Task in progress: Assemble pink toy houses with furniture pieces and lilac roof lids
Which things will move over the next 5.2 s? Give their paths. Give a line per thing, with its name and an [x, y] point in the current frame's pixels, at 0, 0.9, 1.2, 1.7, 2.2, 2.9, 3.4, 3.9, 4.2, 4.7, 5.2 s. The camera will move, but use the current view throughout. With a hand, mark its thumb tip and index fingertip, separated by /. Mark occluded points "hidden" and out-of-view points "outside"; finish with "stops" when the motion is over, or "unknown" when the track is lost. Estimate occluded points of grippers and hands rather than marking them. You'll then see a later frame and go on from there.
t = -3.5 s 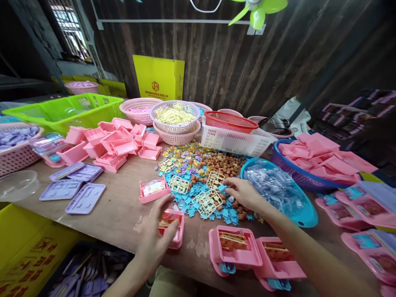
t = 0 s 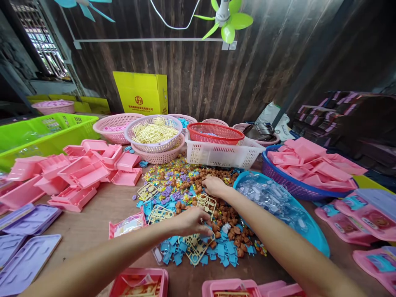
small blue door piece: hidden hidden hidden [206, 187] [209, 180] [218, 216] hidden hidden hidden hidden hidden
left hand: [211, 237]/[208, 233] [201, 175]/[198, 170] [199, 178]/[197, 175] [201, 174]/[201, 167] [189, 163]/[191, 163] [205, 229]/[202, 225] [202, 173]/[200, 171] [202, 174]/[200, 172] [204, 175]/[203, 173] [203, 181]/[196, 177] [201, 166]/[196, 176]
right hand: [202, 190]/[203, 186] [208, 187]/[202, 183] [207, 191]/[200, 188] [203, 192]/[202, 186] [200, 183]/[204, 180] [213, 228]/[211, 216] [224, 170]/[226, 167] [221, 170]/[223, 168] [225, 172]/[228, 169] [220, 172]/[222, 169] [219, 175]/[220, 171]

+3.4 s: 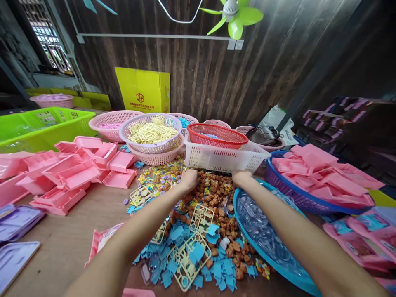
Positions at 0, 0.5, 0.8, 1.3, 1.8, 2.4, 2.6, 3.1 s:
small blue door piece: hidden hidden hidden hidden hidden [205, 194] [205, 191] [225, 217]
left hand: [201, 178]/[198, 175] [200, 179]/[199, 176] [203, 180]/[202, 178] [201, 187]/[194, 182] [200, 171]/[194, 181] [197, 192]/[193, 187] [188, 184]/[190, 184] [212, 221]/[207, 211]
right hand: [225, 176]/[227, 172] [221, 175]/[224, 172] [226, 177]/[228, 174] [221, 177]/[222, 174] [219, 180]/[220, 176] [202, 198]/[202, 190] [203, 193]/[203, 187] [224, 223]/[218, 209]

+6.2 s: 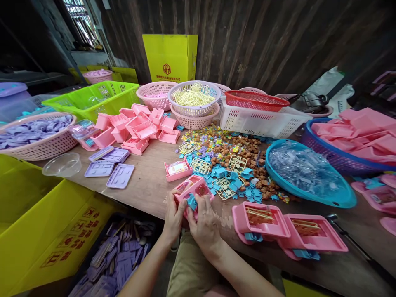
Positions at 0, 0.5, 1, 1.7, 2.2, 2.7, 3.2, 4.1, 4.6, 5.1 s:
pink toy house: [194, 194] [193, 194] [193, 193] [192, 193] [191, 194] [190, 194] [193, 200] [199, 204] [199, 204] [203, 207]
pink toy house: [260, 222] [260, 222] [260, 222] [260, 222] [260, 222] [260, 222] [260, 222] [260, 222] [247, 217] [242, 217]
pink toy house: [311, 236] [311, 236] [311, 236] [311, 236] [311, 236] [311, 236] [311, 236] [296, 236] [301, 231] [284, 233]
small blue door piece: [192, 202] [188, 198] [188, 195] [187, 196] [186, 197] [186, 194] [191, 210] hidden hidden hidden
right hand: [190, 206]/[192, 195] [191, 204]/[190, 198] [189, 204]/[186, 205] [188, 201]/[186, 209] [195, 195]/[197, 185] [192, 192]/[194, 184] [199, 208]/[203, 196] [289, 223]/[283, 203] [264, 211]/[252, 199] [241, 206]/[233, 202]

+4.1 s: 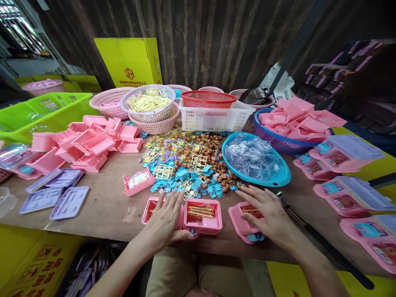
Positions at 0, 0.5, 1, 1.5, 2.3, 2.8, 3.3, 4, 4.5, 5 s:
lilac roof lid: [69, 202] [69, 202] [69, 202] [69, 202] [124, 207] outside outside [241, 213] [241, 214] [238, 217]
lilac roof lid: [41, 200] [41, 200] [41, 200] [41, 200] [90, 245] outside [212, 296] [189, 275] [165, 260] [162, 229]
left hand: [192, 238]/[185, 194] [201, 238]/[197, 198] [195, 236]/[189, 197] [60, 189]/[64, 181] [94, 194]/[106, 205] [234, 281]/[223, 289] [248, 260]/[237, 269] [209, 225]/[207, 227] [181, 206]/[187, 206] [164, 190]/[167, 196]
right hand: [238, 212]/[233, 194] [214, 207]/[206, 198] [190, 208]/[186, 205] [84, 205]/[80, 208] [130, 185]/[133, 188] outside/[230, 260] outside/[239, 257] [243, 236]/[231, 201] [244, 234]/[230, 204] [231, 230]/[223, 199]

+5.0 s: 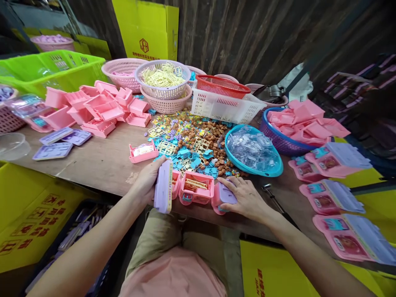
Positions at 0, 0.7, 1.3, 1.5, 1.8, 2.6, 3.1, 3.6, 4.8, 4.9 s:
lilac roof lid: [228, 194] [236, 188] stops
lilac roof lid: [163, 186] [186, 189] [175, 216] [176, 211] [205, 177] [197, 183] [198, 182] stops
lilac roof lid: [53, 151] [53, 151] [53, 151] [53, 151] [53, 151] [53, 151] [53, 151] [67, 144] [161, 177] [160, 177]
left hand: [168, 157]/[171, 162] [177, 171]/[175, 172] unknown
right hand: [219, 202]/[217, 178] [184, 204]/[194, 174] [181, 234]/[177, 228] [180, 229]/[176, 221] [190, 198]/[197, 169] [189, 196]/[191, 172] [159, 170]/[156, 159] [106, 200]/[98, 175] [155, 191]/[162, 164] [154, 192]/[162, 164]

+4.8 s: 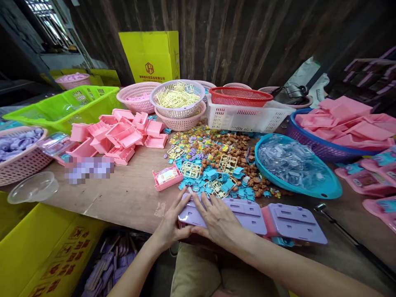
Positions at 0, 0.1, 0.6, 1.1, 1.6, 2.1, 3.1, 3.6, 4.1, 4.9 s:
tiny purple toy piece: hidden hidden hidden hidden hidden [199, 156] [305, 199] [363, 290] outside hidden
left hand: [192, 226]/[191, 195] [192, 225]/[191, 195] [192, 184]/[193, 172] [192, 158]/[194, 157] [194, 157]/[197, 156] [196, 158]/[197, 158] [202, 158]/[205, 155] [377, 293]/[327, 281] outside [294, 233]/[274, 218]
right hand: [190, 230]/[193, 195] [190, 231]/[193, 195] [207, 161]/[204, 163] [198, 159]/[198, 155] [197, 157]/[197, 153] [196, 155]/[196, 151] [303, 191]/[298, 197] [373, 295]/[352, 284] outside [290, 254]/[284, 259]

